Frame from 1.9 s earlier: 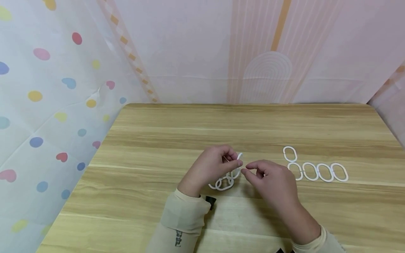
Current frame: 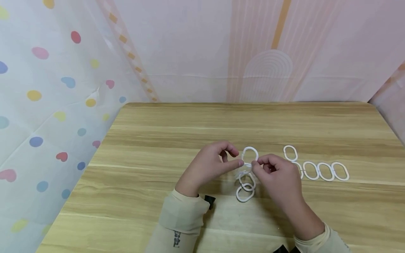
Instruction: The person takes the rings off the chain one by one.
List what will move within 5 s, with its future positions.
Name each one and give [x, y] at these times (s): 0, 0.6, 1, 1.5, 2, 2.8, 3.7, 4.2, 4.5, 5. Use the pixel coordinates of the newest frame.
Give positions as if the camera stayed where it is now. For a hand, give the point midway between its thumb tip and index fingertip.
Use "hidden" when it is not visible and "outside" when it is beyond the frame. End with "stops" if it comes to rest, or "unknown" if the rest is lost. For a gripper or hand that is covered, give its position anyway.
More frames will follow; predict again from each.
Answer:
chain of white plastic rings: [246, 183] [250, 182] [249, 180] [246, 176] [244, 174] [243, 169] stops
white oval plastic ring: [247, 166] [248, 165] [249, 164] [245, 159] [243, 159] [240, 154] [240, 153] [240, 153] [240, 153] [236, 151]
left hand: [231, 160] [234, 167] [234, 165] [231, 160] [229, 157] [226, 152] [226, 151] [226, 151] [226, 152] [222, 150]
right hand: [245, 164] [249, 162] [251, 162] [253, 164] [253, 164] [250, 162] [246, 162] stops

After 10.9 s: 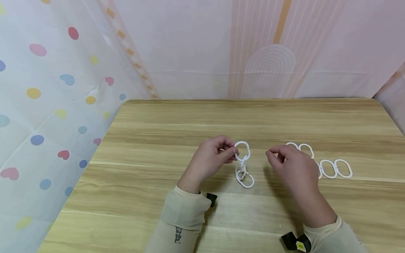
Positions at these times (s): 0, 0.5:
right hand: [259, 153] [249, 155]

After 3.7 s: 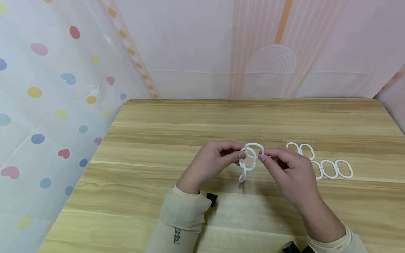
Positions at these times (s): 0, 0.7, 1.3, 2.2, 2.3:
chain of white plastic rings: [246, 162] [238, 160] stops
white oval plastic ring: [254, 151] [254, 152] [252, 153] [281, 143] [289, 141]
left hand: [237, 154] [230, 148] [228, 146] stops
right hand: [250, 156] [249, 157] [248, 157] [275, 143] [283, 141]

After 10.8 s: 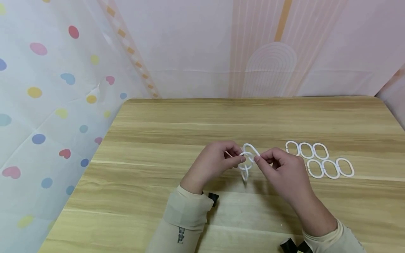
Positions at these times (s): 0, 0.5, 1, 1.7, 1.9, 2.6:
chain of white plastic rings: [247, 160] [247, 154] [250, 156] [248, 159] [245, 157] [242, 154]
left hand: [234, 159] [235, 159] [234, 151] [235, 154] [233, 151] [228, 149]
right hand: [248, 159] [249, 158] [252, 152] [252, 153] [251, 153] [247, 156]

